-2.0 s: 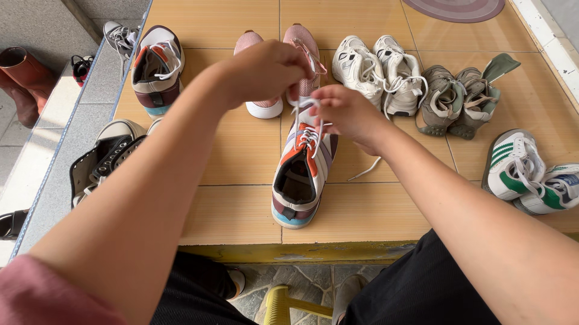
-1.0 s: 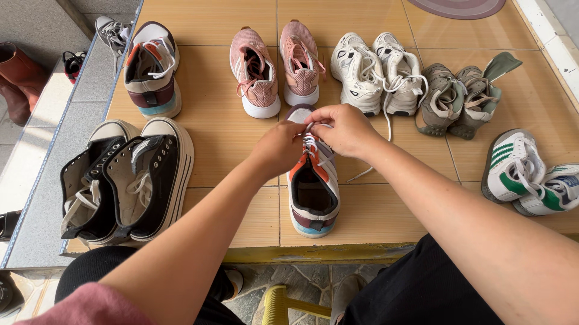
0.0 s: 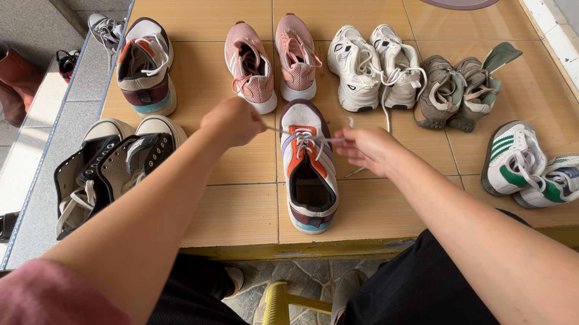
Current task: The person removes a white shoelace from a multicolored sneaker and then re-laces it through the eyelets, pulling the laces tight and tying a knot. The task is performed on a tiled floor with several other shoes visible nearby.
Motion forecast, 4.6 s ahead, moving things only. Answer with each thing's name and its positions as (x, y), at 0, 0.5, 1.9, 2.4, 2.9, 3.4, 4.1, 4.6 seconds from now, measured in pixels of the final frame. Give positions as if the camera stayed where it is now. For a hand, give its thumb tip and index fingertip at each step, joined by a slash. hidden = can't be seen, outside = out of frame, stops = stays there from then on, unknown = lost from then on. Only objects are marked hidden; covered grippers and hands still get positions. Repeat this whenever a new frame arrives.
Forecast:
multicolored sneaker: (308, 168) (308, 168) (308, 168) (308, 168) (308, 168) (308, 168) (299, 182) (168, 165)
white shoelace: (305, 138) (304, 148) (311, 133) (311, 133) (308, 139) (302, 146) (302, 158) (196, 96)
left hand: (263, 129)/(260, 128) (280, 143)/(265, 148) (312, 145)/(305, 141) (312, 140)/(307, 141) (306, 139)/(305, 148) (284, 141)/(278, 146) (211, 161)/(202, 124) (170, 191)/(157, 150)
right hand: (345, 131)/(335, 138) (324, 164)/(328, 161) (315, 132)/(316, 136) (314, 149)/(312, 143) (310, 155)/(308, 146) (324, 167)/(321, 167) (299, 227)/(293, 207) (205, 173)/(197, 139)

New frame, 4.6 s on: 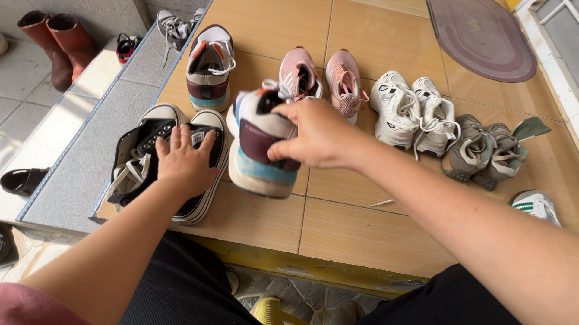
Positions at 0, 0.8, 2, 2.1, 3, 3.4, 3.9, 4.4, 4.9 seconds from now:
multicolored sneaker: (264, 140) (244, 64) (277, 89) stops
multicolored sneaker: (210, 69) (210, 69) (208, 56) (236, 66) (322, 202) (320, 197) (321, 194) (321, 199) (321, 199)
white shoelace: (276, 88) hidden hidden hidden (250, 50) stops
white shoelace: (222, 59) hidden hidden hidden (343, 211) (345, 200) (416, 139) (414, 92) (406, 88)
left hand: (213, 172)/(210, 131) (250, 230)/(249, 171) (250, 227)/(250, 172) (244, 218)/(244, 186) (311, 227)/(308, 209) (324, 230)/(330, 207) (309, 211)/(322, 188) (319, 129)/(315, 142) (386, 80)/(366, 97)
right hand: (274, 158)/(270, 126) (245, 55)/(252, 60) (221, 62)/(217, 48) (258, 69)/(250, 49) (344, 229)/(346, 219) (341, 216)/(350, 202) (469, 90)/(460, 83) (519, 20)/(518, 24) (416, 88)/(399, 103)

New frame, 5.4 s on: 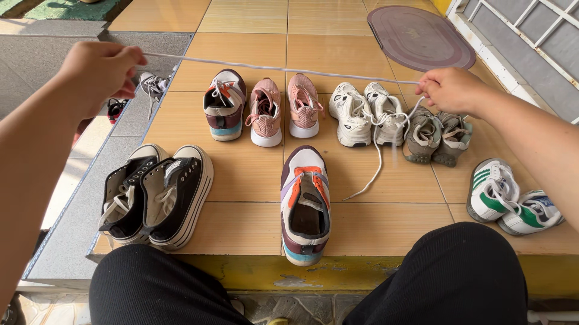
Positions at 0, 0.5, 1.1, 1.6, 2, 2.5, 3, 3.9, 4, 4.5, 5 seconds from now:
multicolored sneaker: (305, 204) (305, 204) (305, 204) (305, 204) (305, 204) (312, 198) (312, 194) (309, 194) (310, 194) (310, 191) (304, 191)
white shoelace: (285, 70) (272, 95) (309, 111) (339, 93) (318, 128) (316, 128) (314, 129) (309, 131) stops
left hand: (139, 52)/(145, 65) (52, 91)/(62, 103) (324, 75)/(329, 78) (290, 151)/(293, 158) (298, 142)/(297, 144) (301, 152)/(300, 154) (303, 156)/(301, 155) (299, 174)/(296, 169) (303, 172)/(295, 170) (309, 171)/(299, 174) (292, 167)/(299, 163)
right hand: (427, 84)/(420, 94) (484, 97)/(479, 108) (327, 98)/(323, 98) (374, 56)/(375, 58) (329, 137)/(331, 134) (314, 172)/(315, 169) (308, 165)/(308, 165) (306, 167)/(302, 169) (305, 168)/(305, 168) (307, 170)/(299, 169) (302, 168)/(306, 168)

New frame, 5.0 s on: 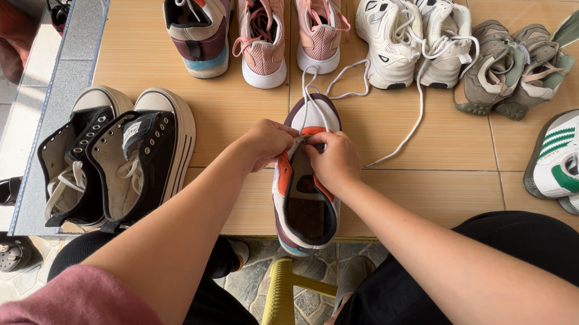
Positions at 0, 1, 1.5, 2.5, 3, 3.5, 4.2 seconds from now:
multicolored sneaker: (307, 174) (310, 163) (305, 154) (280, 265) (280, 265) (280, 265) (306, 177)
white shoelace: (312, 90) (303, 125) (267, 177) (280, 165) (236, 113) (269, 112) (320, 107)
left hand: (291, 146)/(301, 137) (293, 134)/(289, 128) (305, 163)/(298, 175) (213, 16)/(223, 88) outside outside (301, 141)/(296, 129)
right hand: (304, 149)/(310, 147) (284, 203)/(300, 221) (275, 275)/(301, 300) (342, 74)/(334, 72) unknown

